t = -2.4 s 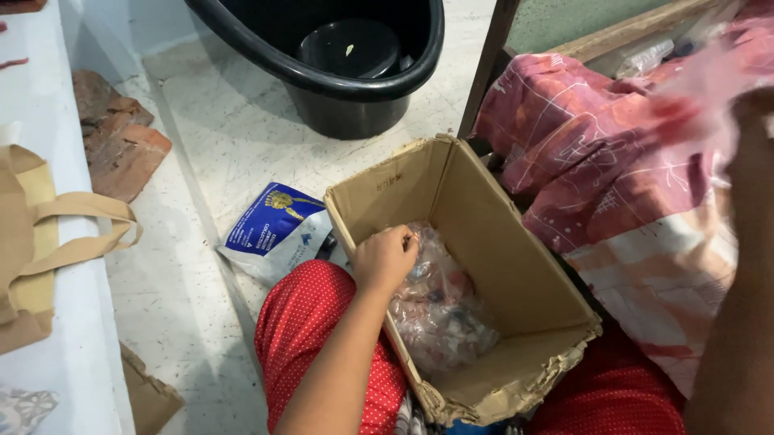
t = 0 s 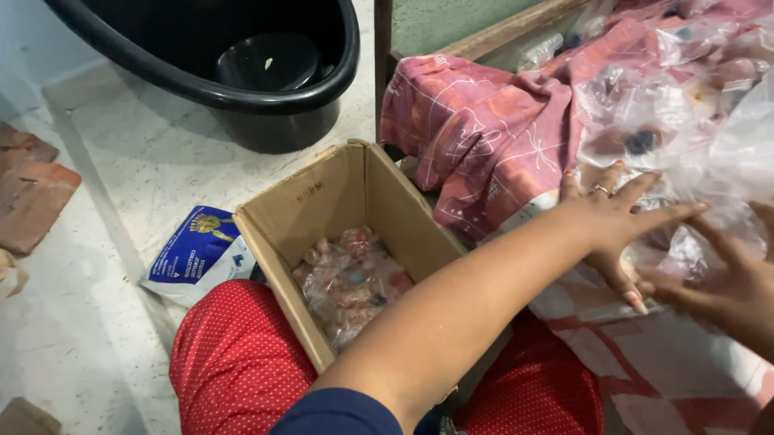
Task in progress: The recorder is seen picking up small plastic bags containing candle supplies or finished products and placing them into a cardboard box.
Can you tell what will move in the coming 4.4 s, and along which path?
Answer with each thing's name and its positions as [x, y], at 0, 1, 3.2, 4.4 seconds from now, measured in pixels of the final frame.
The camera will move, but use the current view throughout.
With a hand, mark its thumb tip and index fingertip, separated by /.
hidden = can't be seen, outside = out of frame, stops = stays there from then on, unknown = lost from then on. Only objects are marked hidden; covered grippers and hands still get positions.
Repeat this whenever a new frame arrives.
clear bag of red candles: hidden [614, 246] [355, 251] [379, 293]
left hand: [630, 316]/[703, 206] [630, 307]/[580, 171] [325, 239]/[347, 228] [364, 274]/[399, 255]

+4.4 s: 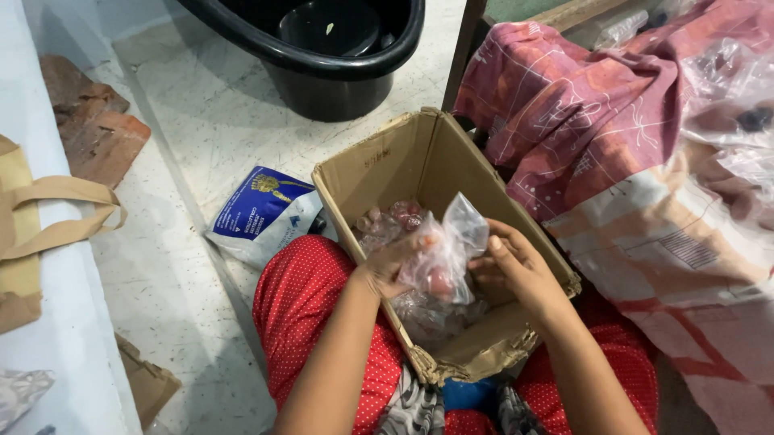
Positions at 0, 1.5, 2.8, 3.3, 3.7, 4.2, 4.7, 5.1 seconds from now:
clear bag of red candles: [433, 263] [419, 231] [407, 222] [435, 249] [444, 233] [430, 268] [431, 261] [431, 261]
small clear bag of candles: [463, 232] [480, 288] [434, 301] stops
left hand: [424, 243]/[452, 228] [401, 210]/[413, 209] [385, 205]/[397, 203] [431, 229]/[435, 224] [405, 209]/[413, 200] [371, 206]/[372, 191] stops
right hand: [490, 241]/[479, 228] [513, 285]/[514, 278] [455, 289]/[448, 283] [467, 250]/[458, 243] [478, 242]/[477, 238] [461, 267]/[464, 267] [424, 288]/[410, 282] [477, 257]/[464, 249]

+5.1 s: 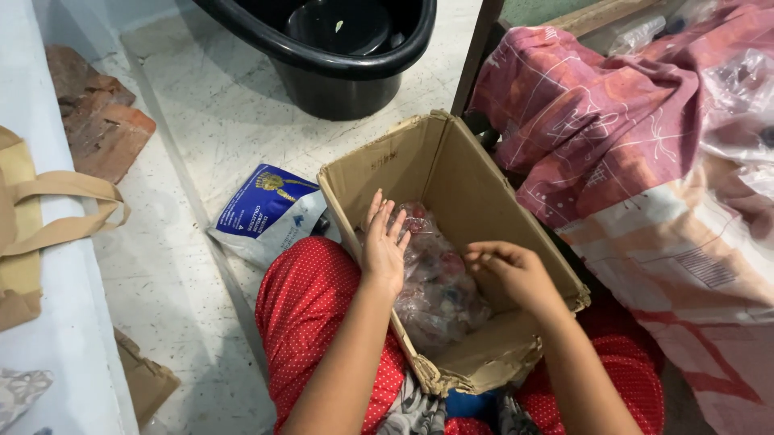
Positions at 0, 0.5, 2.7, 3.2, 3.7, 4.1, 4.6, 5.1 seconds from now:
clear bag of pale round candles: hidden hidden hidden hidden [514, 231] [478, 240] [511, 229] [516, 232]
clear bag of blue and white candles: hidden hidden hidden [763, 90] [479, 250] [445, 253] [448, 255] [423, 245]
clear bag of pink candles: hidden hidden hidden hidden [483, 286] [444, 290] [443, 290] [420, 279]
clear bag of pink and teal candles: hidden hidden hidden hidden [441, 230] [425, 235] [428, 215] [418, 215]
left hand: [380, 208]/[377, 192] [379, 207]/[376, 190] [446, 234]/[450, 219] [451, 233]/[458, 218] [416, 235]/[449, 232] [417, 238]/[439, 237] [424, 244]/[447, 235] [395, 238]/[428, 229]
right hand: [484, 260]/[471, 251] [530, 245]/[515, 233] unknown

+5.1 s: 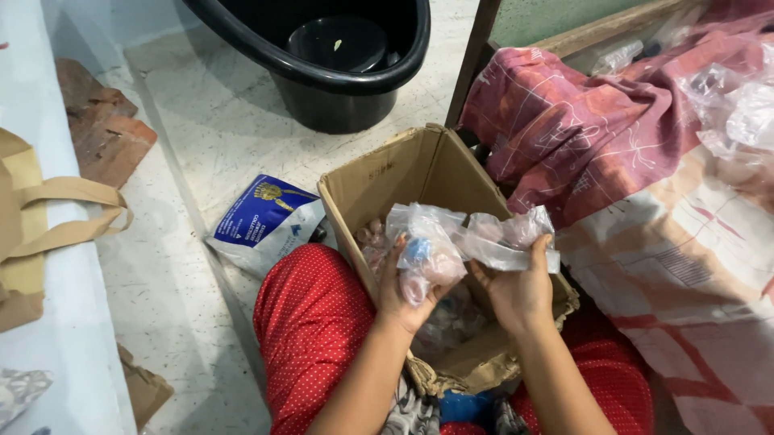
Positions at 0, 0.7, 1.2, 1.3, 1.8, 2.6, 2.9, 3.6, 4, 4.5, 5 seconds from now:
clear bag of pale round candles: [510, 238] [513, 258] [486, 275] [476, 282] [452, 300] [428, 286] [422, 296] hidden hidden hidden hidden
clear bag of blue and white candles: [421, 250] [388, 218] [393, 220] [390, 219] [383, 218] [378, 222] [378, 224] [408, 228] [440, 245] [476, 251] [487, 274]
clear bag of pink candles: [417, 283] [388, 251] [389, 252] [386, 252] [378, 253] [374, 256] [374, 258] [396, 256] [417, 276] [417, 255] [413, 249]
clear bag of pink and teal candles: [417, 221] [405, 196] [407, 196] [405, 195] [397, 190] [396, 191] [396, 192] [404, 194] [433, 202] [428, 211] [417, 203]
left hand: [395, 242]/[426, 235] [361, 212]/[398, 199] [367, 212]/[399, 202] [366, 211]/[397, 201] [358, 208]/[391, 200] [354, 212]/[390, 204] [356, 210]/[390, 203] [384, 211]/[410, 203] [418, 229]/[431, 229] [407, 221]/[423, 222] [397, 215]/[422, 215]
right hand: [552, 235]/[507, 222] [511, 256]/[512, 243] [493, 274]/[492, 262] [483, 280]/[480, 269] [461, 298]/[465, 289] [439, 283]/[439, 268] [430, 276]/[427, 267] [466, 235]/[456, 231] [468, 245]/[464, 239] [506, 245]/[499, 239] [512, 266]/[515, 257]

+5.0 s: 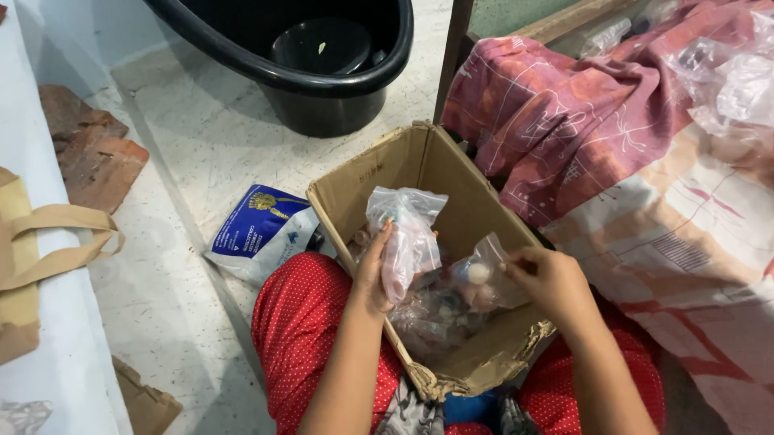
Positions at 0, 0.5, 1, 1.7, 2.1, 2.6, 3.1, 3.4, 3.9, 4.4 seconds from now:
clear bag of blue and white candles: [483, 277] [470, 291] hidden hidden hidden hidden hidden hidden hidden hidden
clear bag of pink candles: [405, 257] [397, 252] [398, 251] [427, 279] [445, 266] [445, 290] [445, 290] [433, 335] stops
clear bag of pink and teal candles: [406, 209] [393, 205] [396, 203] [434, 226] [407, 219] [398, 221] [397, 221] [399, 220] [446, 252] [459, 252]
left hand: [387, 224]/[413, 220] [372, 222]/[402, 212] [376, 219]/[400, 209] [432, 248]/[428, 228] [405, 228]/[415, 225] [394, 226]/[402, 219] [392, 227]/[399, 218] [395, 226]/[400, 218] [449, 266]/[444, 245] [448, 268]/[436, 248]
right hand: [508, 268]/[510, 257] [497, 282]/[505, 277] [421, 294]/[412, 292] [452, 263]/[455, 256] [479, 258]/[477, 260] [471, 296]/[470, 291] [471, 300]/[468, 296] [466, 333]/[460, 332] [482, 245]/[494, 223] [489, 260]/[490, 242]

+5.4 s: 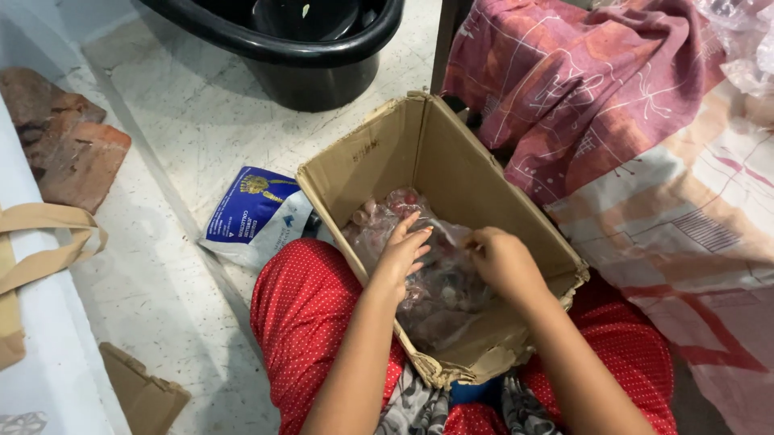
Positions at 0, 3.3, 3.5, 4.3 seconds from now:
left hand: [426, 231]/[416, 214] outside outside outside

